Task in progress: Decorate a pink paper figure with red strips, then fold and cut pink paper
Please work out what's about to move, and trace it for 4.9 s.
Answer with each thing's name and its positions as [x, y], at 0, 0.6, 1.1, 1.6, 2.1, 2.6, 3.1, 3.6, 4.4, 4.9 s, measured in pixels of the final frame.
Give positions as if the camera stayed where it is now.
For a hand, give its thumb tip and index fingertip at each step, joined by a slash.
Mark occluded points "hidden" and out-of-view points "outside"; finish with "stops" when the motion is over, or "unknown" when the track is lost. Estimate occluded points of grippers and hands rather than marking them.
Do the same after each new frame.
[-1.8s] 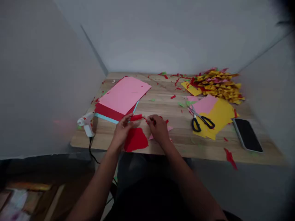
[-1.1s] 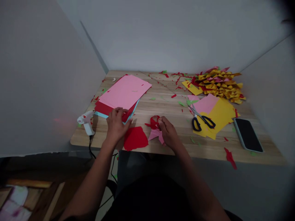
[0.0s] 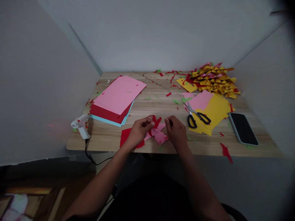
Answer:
red paper strip: hidden hidden hidden hidden [175, 131] [142, 122] [158, 121] [137, 129] [139, 129] [141, 130]
red paper strip: [157, 123] [157, 118] [157, 120] [182, 127] [180, 128] [170, 125] [172, 129] [175, 132] stops
left hand: [156, 123]/[154, 127] [154, 121]/[156, 116] [154, 117]/[155, 119] [180, 131]/[181, 119] [183, 126]/[181, 124] [146, 123]/[146, 122] [157, 123]/[159, 120] [140, 130]/[138, 122] [132, 142]/[124, 140] [108, 144]/[102, 155]
right hand: [167, 120]/[165, 122] [158, 124]/[161, 119] [162, 125]/[163, 128] [188, 126]/[188, 130] [188, 128]/[188, 131] [172, 126]/[175, 129] [174, 130]/[174, 131] [176, 129]/[177, 130] [190, 134]/[186, 136] [133, 134]/[133, 141]

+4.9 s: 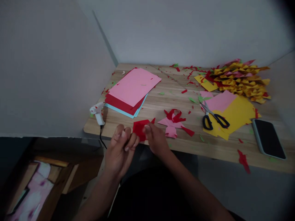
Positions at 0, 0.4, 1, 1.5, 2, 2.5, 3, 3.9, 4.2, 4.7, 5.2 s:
red paper strip: [153, 122] [153, 122] [151, 123] [150, 123] [148, 120] [151, 116] [162, 113] [160, 123] stops
red paper strip: [188, 131] [188, 131] [188, 131] [180, 128] [169, 127] [175, 129] [175, 128] [176, 131] stops
left hand: [128, 130]/[121, 140] [49, 151]/[64, 151] [77, 141]/[80, 140] [150, 126]/[151, 122] [144, 122]/[146, 117] [152, 116]/[153, 116] [163, 120]/[162, 116] [170, 152]/[171, 123] [146, 146]/[135, 126] [143, 141]/[133, 141] [68, 155]/[62, 150]

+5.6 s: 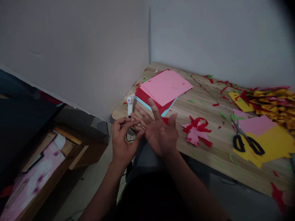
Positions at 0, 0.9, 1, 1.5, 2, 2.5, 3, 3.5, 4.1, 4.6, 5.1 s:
white hot glue gun: [130, 102] [130, 102] [130, 102] [130, 102] [132, 96] [263, 169] [225, 147] [222, 145] [216, 140] [213, 138] [217, 139]
left hand: [141, 131]/[137, 123] [102, 127]/[100, 131] [78, 129]/[79, 133] [104, 131]/[101, 138] [107, 130]/[109, 141] [186, 133]/[191, 124] [198, 122]/[201, 115] [179, 93]/[171, 97] [180, 123]/[179, 118] [181, 123]/[182, 122] [183, 126]/[182, 126]
right hand: [176, 110]/[148, 98] [163, 116]/[143, 112] [154, 113]/[143, 119] [127, 113]/[134, 107] [130, 102]/[132, 101] [242, 163]/[234, 158] [218, 150]/[213, 150] [218, 147]/[213, 151] [211, 142]/[209, 151] [208, 139]/[206, 149] [211, 140]/[208, 150]

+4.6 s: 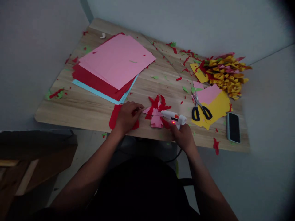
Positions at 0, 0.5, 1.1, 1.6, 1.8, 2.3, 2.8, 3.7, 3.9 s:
white hot glue gun: [174, 118] [178, 118] [170, 116] [174, 116] [176, 116] [169, 115] [175, 115] [180, 117] [193, 118]
right hand: [169, 121]/[169, 130] [172, 122]/[171, 130] [164, 120]/[167, 131] [168, 121]/[171, 132] [169, 122]/[173, 134] [165, 118]/[172, 133] [169, 120]/[176, 136] [175, 121]/[178, 133] [184, 122]/[181, 127]

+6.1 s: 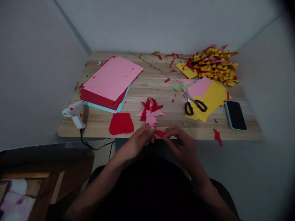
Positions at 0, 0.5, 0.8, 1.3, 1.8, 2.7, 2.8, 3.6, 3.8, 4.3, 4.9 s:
red paper strip: [159, 133] [157, 132] [156, 121] [157, 109] [157, 112] [157, 112] [157, 112] [154, 108] stops
left hand: [156, 127]/[154, 139] [159, 127]/[155, 130] [155, 118]/[155, 118] [149, 107]/[148, 106] [146, 104]/[144, 103] unknown
right hand: [165, 137]/[165, 139] [158, 133]/[156, 127] [159, 119]/[158, 122] [157, 111]/[157, 113] [162, 111]/[165, 107] [163, 115]/[162, 116] [163, 115]/[162, 116] [153, 107]/[152, 108] [150, 110]/[150, 114] [151, 110]/[153, 113] [152, 108]/[153, 110]

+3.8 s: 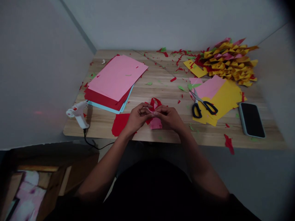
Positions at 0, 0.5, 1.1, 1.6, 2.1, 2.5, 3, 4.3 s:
pink paper figure with red trim: [155, 115] [155, 115] [155, 115] [155, 114] [155, 114] [156, 115] [155, 114] [151, 111]
red paper strip: [149, 119] [148, 119] [149, 117] [151, 114] [151, 113] [150, 114] [148, 115] [146, 114]
left hand: [155, 114]/[151, 108] [153, 114]/[149, 109] [152, 112]/[149, 109] [148, 113]/[149, 110] [149, 113]/[149, 111] [146, 115]/[153, 112] [142, 108]/[141, 111] [141, 107]/[139, 102]
right hand: [153, 113]/[153, 116] [155, 112]/[156, 115] [156, 110]/[157, 111] [157, 110]/[157, 112] [161, 107]/[160, 108] [170, 108]/[165, 107] [168, 105]/[165, 108] [154, 110]/[155, 104]

